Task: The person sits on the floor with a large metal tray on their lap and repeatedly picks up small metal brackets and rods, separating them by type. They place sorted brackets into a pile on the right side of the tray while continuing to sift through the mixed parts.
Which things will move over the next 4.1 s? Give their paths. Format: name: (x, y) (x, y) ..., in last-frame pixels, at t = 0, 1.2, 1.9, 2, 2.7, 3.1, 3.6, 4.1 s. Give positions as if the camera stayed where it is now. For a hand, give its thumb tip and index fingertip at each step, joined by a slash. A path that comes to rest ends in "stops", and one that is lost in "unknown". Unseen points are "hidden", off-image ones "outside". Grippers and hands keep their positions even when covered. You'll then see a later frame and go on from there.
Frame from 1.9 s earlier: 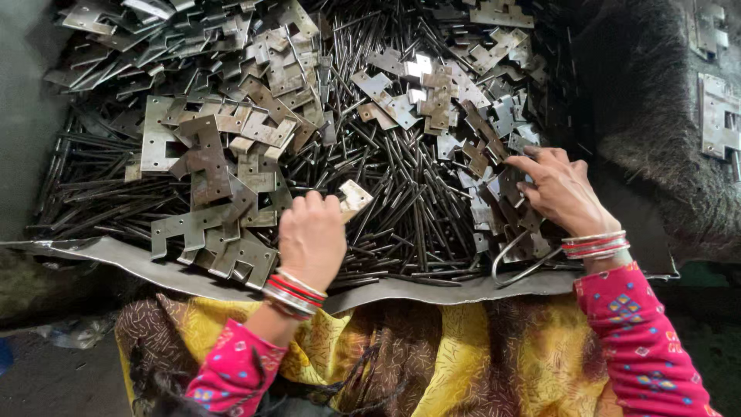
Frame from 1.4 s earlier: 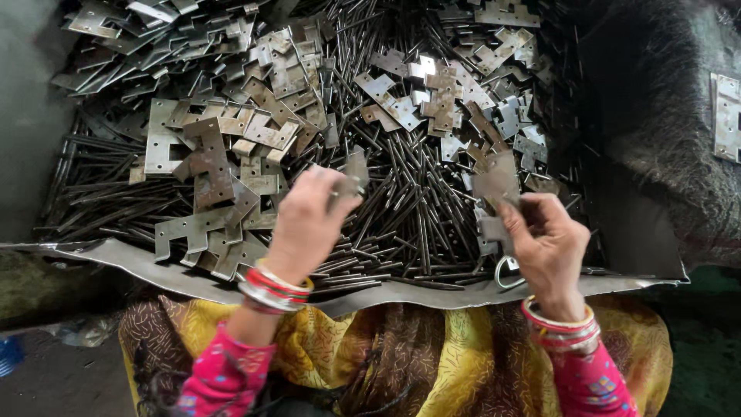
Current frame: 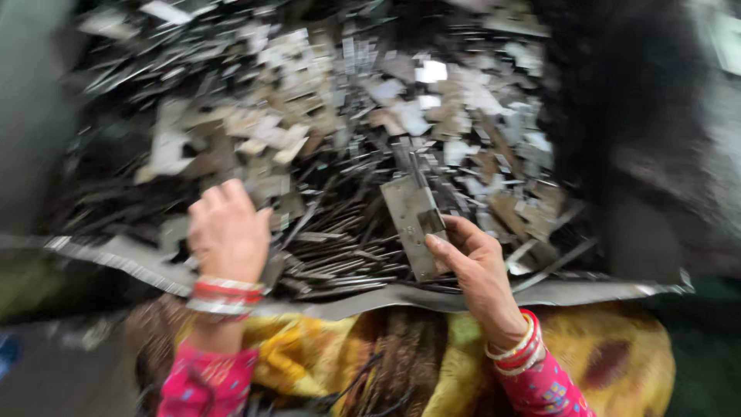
notched steel hinge leaf: (408, 226) outside hidden hidden hidden hidden hidden hidden
tarnished steel hinge leaf: (421, 222) outside hidden hidden hidden hidden hidden hidden
notched steel hinge leaf: hidden (393, 234) (418, 253) (418, 255) (381, 243) (377, 235) (404, 235) outside
tarnished steel hinge leaf: hidden (566, 243) (553, 215) (563, 204) (392, 241) (382, 244) (414, 238) outside
left hand: (270, 211)/(234, 194) (382, 267)/(403, 221) (405, 252)/(407, 244) (406, 253)/(409, 251) (355, 207)/(399, 219) (380, 208)/(408, 202) (290, 193)/(245, 196) (281, 187)/(240, 188)
right hand: (430, 237)/(424, 221) (572, 216)/(584, 206) (551, 208)/(570, 210) (565, 203)/(580, 205) (401, 241)/(408, 227) (397, 253)/(393, 228) (422, 243)/(419, 226) outside

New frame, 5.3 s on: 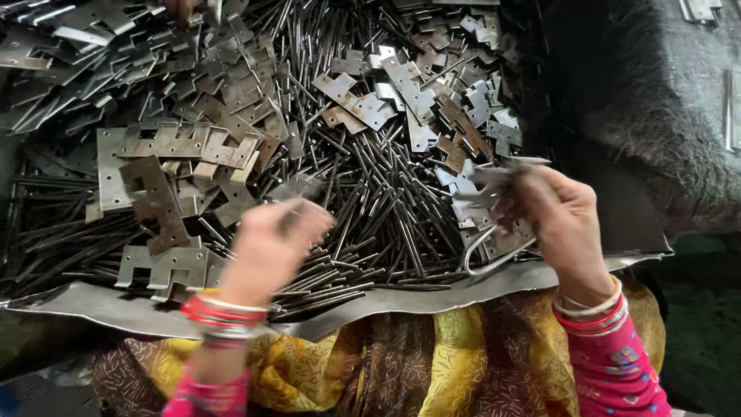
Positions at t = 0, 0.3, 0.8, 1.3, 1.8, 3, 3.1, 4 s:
notched steel hinge leaf: (292, 199) (377, 254) (252, 224) (294, 250) (384, 233) (707, 105) (707, 105) hidden
tarnished steel hinge leaf: (504, 180) (477, 176) (455, 191) (303, 251) (396, 231) (717, 105) (717, 105) hidden
steel hinge pin: hidden hidden (278, 234) (333, 266) (410, 230) hidden hidden hidden
notched steel hinge leaf: (235, 203) (235, 203) (235, 203) (235, 203) hidden (284, 237) (290, 234) (245, 224)
tarnished steel hinge leaf: hidden hidden hidden hidden hidden (479, 208) (464, 209) (437, 191)
left hand: (325, 217)/(326, 223) (371, 263)/(365, 259) (256, 190)/(274, 182) (262, 211)/(317, 199) (266, 200)/(217, 201) (281, 219)/(311, 197) (279, 212)/(310, 202) (237, 198)/(264, 193)
right hand: (529, 181)/(506, 181) (485, 208)/(496, 170) (469, 212)/(474, 189) (349, 263)/(354, 237) (409, 239)/(401, 224) (458, 205)/(483, 199) (461, 205)/(479, 195) (453, 222)/(448, 211)

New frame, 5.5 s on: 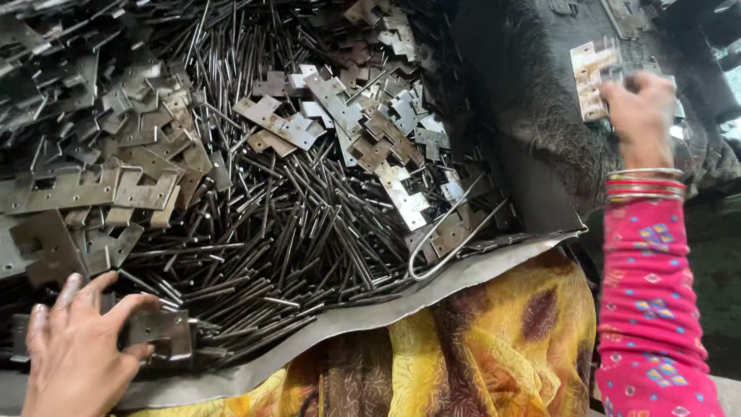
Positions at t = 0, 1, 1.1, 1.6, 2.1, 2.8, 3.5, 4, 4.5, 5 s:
notched steel hinge leaf: (156, 334) (22, 323) (185, 270) (96, 282) (190, 294) (215, 294) (266, 292) (268, 281) (600, 36) (599, 55)
tarnished steel hinge leaf: hidden (390, 177) (391, 184) (386, 196) (264, 239) (235, 258) (276, 289) (280, 278) (612, 34) (607, 54)
steel hinge pin: hidden hidden hidden (213, 287) (252, 283) (243, 264) (296, 266) (303, 263) (622, 28) hidden
notched steel hinge leaf: hidden (236, 250) (236, 250) (236, 250) (236, 250) (236, 250) (236, 250) (236, 250) (263, 242) (222, 230)
left hand: (150, 346)/(147, 297) (100, 272)/(120, 266) (233, 295)/(219, 287) (183, 266)/(196, 263) (200, 252)/(222, 244) (203, 253)/(249, 240) (220, 250)/(268, 241) (189, 245)/(229, 231) (250, 263)/(265, 223) (237, 252)/(230, 232)
right hand: (613, 85)/(633, 74) (417, 189)/(419, 180) (428, 182)/(427, 174) (417, 204)/(419, 195) (319, 252)/(321, 234) (284, 285)/(276, 259) (313, 281)/(302, 270) (317, 279)/(306, 270) (613, 49)/(622, 37) (460, 148)/(471, 132)

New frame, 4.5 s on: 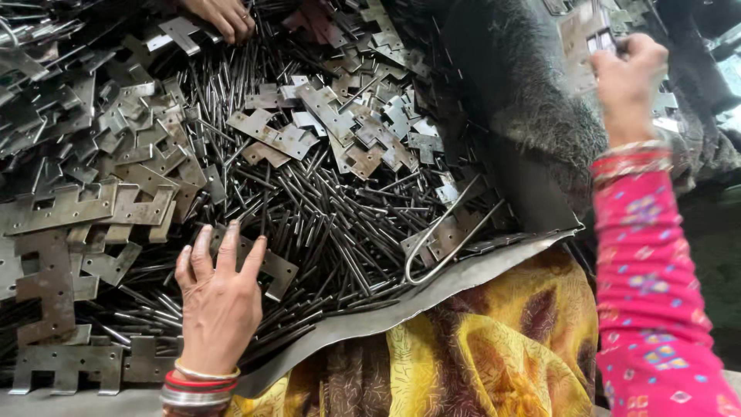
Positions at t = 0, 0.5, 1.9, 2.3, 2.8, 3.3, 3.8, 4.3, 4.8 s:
notched steel hinge leaf: (582, 46) (576, 68) hidden hidden hidden hidden hidden hidden hidden
tarnished steel hinge leaf: (593, 44) (584, 67) hidden hidden hidden hidden hidden hidden hidden
notched steel hinge leaf: (257, 261) (216, 252) (71, 307) (199, 293) (260, 281) (316, 254) (569, 63) (572, 70) (572, 70)
tarnished steel hinge leaf: hidden hidden (355, 240) (209, 286) (271, 282) (324, 251) (577, 63) (577, 70) (577, 70)
steel hinge pin: hidden hidden (116, 282) (195, 301) (278, 271) (332, 233) hidden hidden hidden
notched steel hinge leaf: (148, 361) (148, 361) (148, 361) (148, 361) (148, 361) (150, 288) (118, 263) (123, 342) (194, 243)
left hand: (245, 282)/(260, 241) (231, 272)/(225, 253) (68, 270)/(91, 258) (148, 274)/(213, 252) (221, 267)/(239, 245) (127, 300)/(125, 290) (139, 310)/(105, 274) (79, 313)/(117, 310) (229, 253)/(216, 254)
right hand: (596, 58)/(604, 46) (448, 162)/(457, 145) (381, 230)/(370, 214) (249, 315)/(227, 292) (297, 283)/(286, 266) (340, 251)/(331, 236) (589, 56)/(598, 50) (395, 144)/(404, 128) (384, 143)/(402, 134)

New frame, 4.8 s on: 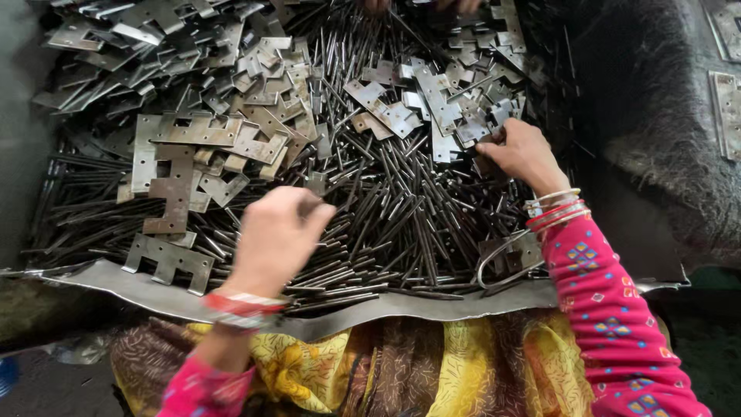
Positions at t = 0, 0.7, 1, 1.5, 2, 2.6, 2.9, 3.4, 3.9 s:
notched steel hinge leaf: (310, 191) (264, 224) (329, 240) (337, 248) (368, 234) outside (724, 85) (740, 103) (740, 103)
tarnished steel hinge leaf: (491, 156) (472, 133) (342, 204) (344, 249) (378, 232) outside (736, 83) outside outside
steel hinge pin: hidden (289, 233) (333, 238) (369, 228) (402, 220) hidden hidden hidden hidden
notched steel hinge leaf: (169, 261) (169, 261) (169, 261) (169, 261) (185, 238) (202, 214) (154, 257) (280, 204) (372, 220)
tarnished steel hinge leaf: hidden hidden hidden hidden hidden hidden hidden (490, 145) (474, 178)
left hand: (328, 209)/(315, 207) (277, 184)/(289, 185) (299, 192)/(345, 201) (339, 198)/(367, 198) (230, 260)/(192, 236) (134, 221)/(157, 212) (124, 195)/(186, 179) (302, 200)/(324, 209) (367, 235)/(355, 231)
right hand: (482, 146)/(502, 142) (475, 131)/(490, 129) (365, 204)/(373, 198) (375, 245)/(368, 230) (402, 240)/(392, 229) outside (717, 107)/outside (485, 146)/(501, 134) (477, 191)/(484, 182)

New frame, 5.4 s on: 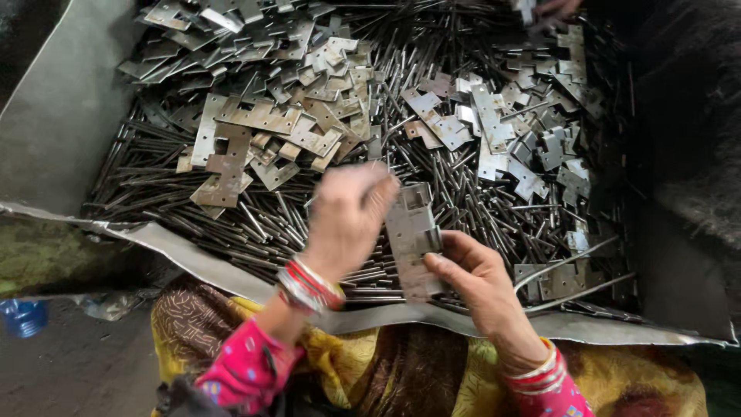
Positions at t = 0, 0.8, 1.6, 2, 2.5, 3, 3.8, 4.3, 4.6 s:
notched steel hinge leaf: (410, 241) (687, 176) outside outside outside outside hidden hidden hidden
tarnished steel hinge leaf: (420, 239) (705, 178) outside outside outside hidden hidden hidden hidden
notched steel hinge leaf: hidden (338, 239) (354, 175) (298, 162) (410, 197) (371, 215) (421, 232) outside outside
tarnished steel hinge leaf: hidden hidden (541, 187) (520, 170) (534, 183) (461, 194) (432, 231) outside outside
steel hinge pin: hidden hidden hidden hidden hidden (379, 219) (445, 215) hidden hidden
notched steel hinge leaf: hidden hidden hidden hidden (316, 150) (316, 150) (323, 150) (308, 159) (291, 122)
left hand: (398, 183)/(387, 168) (319, 202)/(323, 180) (324, 215)/(342, 163) (326, 171)/(328, 133) (410, 209)/(397, 201) (385, 196)/(400, 188) (355, 176)/(338, 148) (285, 127)/(307, 144) (294, 143)/(290, 113)
right hand: (432, 259)/(424, 243) (714, 207)/(717, 203) (542, 174)/(554, 166) (521, 182)/(533, 172) (550, 203)/(558, 197) (476, 212)/(476, 202) (446, 249)/(439, 235) outside outside

